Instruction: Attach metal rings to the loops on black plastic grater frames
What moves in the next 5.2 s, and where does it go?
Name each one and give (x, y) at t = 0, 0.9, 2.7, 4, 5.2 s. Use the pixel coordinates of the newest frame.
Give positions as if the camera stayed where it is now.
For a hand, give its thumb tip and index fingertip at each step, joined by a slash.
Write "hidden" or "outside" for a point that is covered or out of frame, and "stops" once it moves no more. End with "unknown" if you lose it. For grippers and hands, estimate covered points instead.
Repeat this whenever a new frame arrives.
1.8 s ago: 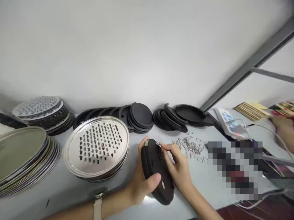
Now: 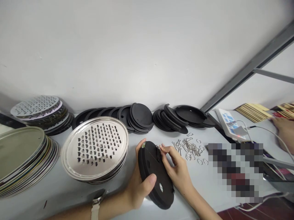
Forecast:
black oval plastic grater frame: (156, 175) (157, 179) (155, 183) (156, 186) (157, 186)
small metal ring: (158, 147) (161, 150) (155, 157) (155, 162) (157, 162)
left hand: (155, 174)/(145, 142) (164, 190)/(149, 143) unknown
right hand: (162, 153)/(161, 154) (166, 155)/(164, 152) (162, 159)/(158, 162) (162, 164)/(162, 169) (162, 162)/(165, 169)

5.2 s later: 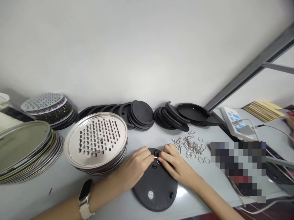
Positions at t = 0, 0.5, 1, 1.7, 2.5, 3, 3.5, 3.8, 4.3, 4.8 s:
small metal ring: (156, 158) (157, 156) (157, 156) (159, 156) (158, 155) (159, 156) (158, 154) (158, 154) (158, 154) (158, 149)
left hand: (150, 159)/(152, 169) (150, 159)/(154, 167) (152, 154)/(157, 162) (153, 154)/(157, 161) (154, 154)/(157, 159) (153, 154)/(155, 163) (153, 151)/(155, 160) (153, 151)/(156, 161) (154, 152)/(159, 157) (154, 151)/(157, 152)
right hand: (161, 158)/(164, 165) (162, 153)/(162, 152) (161, 151)/(160, 149) (162, 151)/(161, 149) (162, 152)/(161, 148) (162, 152)/(161, 149) (163, 150)/(159, 149) stops

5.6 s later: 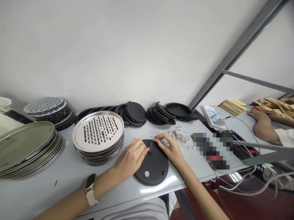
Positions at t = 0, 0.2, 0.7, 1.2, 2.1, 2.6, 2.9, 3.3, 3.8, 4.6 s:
small metal ring: (152, 138) (149, 142) (148, 141) (163, 144) (151, 147) (151, 148) (153, 143) stops
left hand: (148, 149)/(148, 153) (150, 164)/(147, 142) (148, 163)/(147, 142) (146, 161)/(147, 142) (154, 153)/(154, 148) (150, 147)/(151, 146) (152, 143)/(153, 142) (147, 142)/(150, 144) (146, 143)/(148, 147) (147, 144)/(150, 147)
right hand: (158, 140)/(157, 140) (155, 144)/(154, 144) (156, 148)/(147, 146) (165, 148)/(158, 149) (153, 144)/(153, 143) (158, 147)/(154, 146) (155, 145)/(152, 146) (156, 144)/(155, 147) (154, 145)/(155, 146) (155, 132)/(155, 140)

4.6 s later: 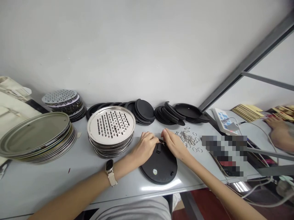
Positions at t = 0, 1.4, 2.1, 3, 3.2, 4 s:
left hand: (156, 141)/(159, 145) (154, 139)/(159, 147) (157, 140)/(161, 146) (159, 137)/(160, 143) (161, 138)/(160, 144) (158, 138)/(159, 143)
right hand: (165, 131)/(163, 139) (160, 133)/(158, 138) (161, 132)/(160, 137) (162, 129)/(160, 139) (162, 128)/(158, 139) (159, 128)/(158, 125)

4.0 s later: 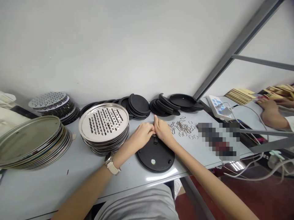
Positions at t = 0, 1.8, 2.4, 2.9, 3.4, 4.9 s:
right hand: (154, 121)/(154, 118) (156, 117)/(154, 125) (157, 116)/(154, 126) (157, 118)/(155, 127) (157, 122)/(157, 125) (159, 126)/(158, 125)

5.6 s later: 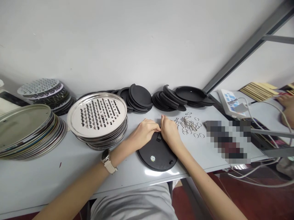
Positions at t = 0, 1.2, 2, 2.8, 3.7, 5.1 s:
right hand: (163, 120)/(162, 121) (163, 121)/(162, 121) (163, 121)/(161, 121) (164, 113)/(160, 123) (164, 112)/(160, 125) (165, 132)/(165, 133)

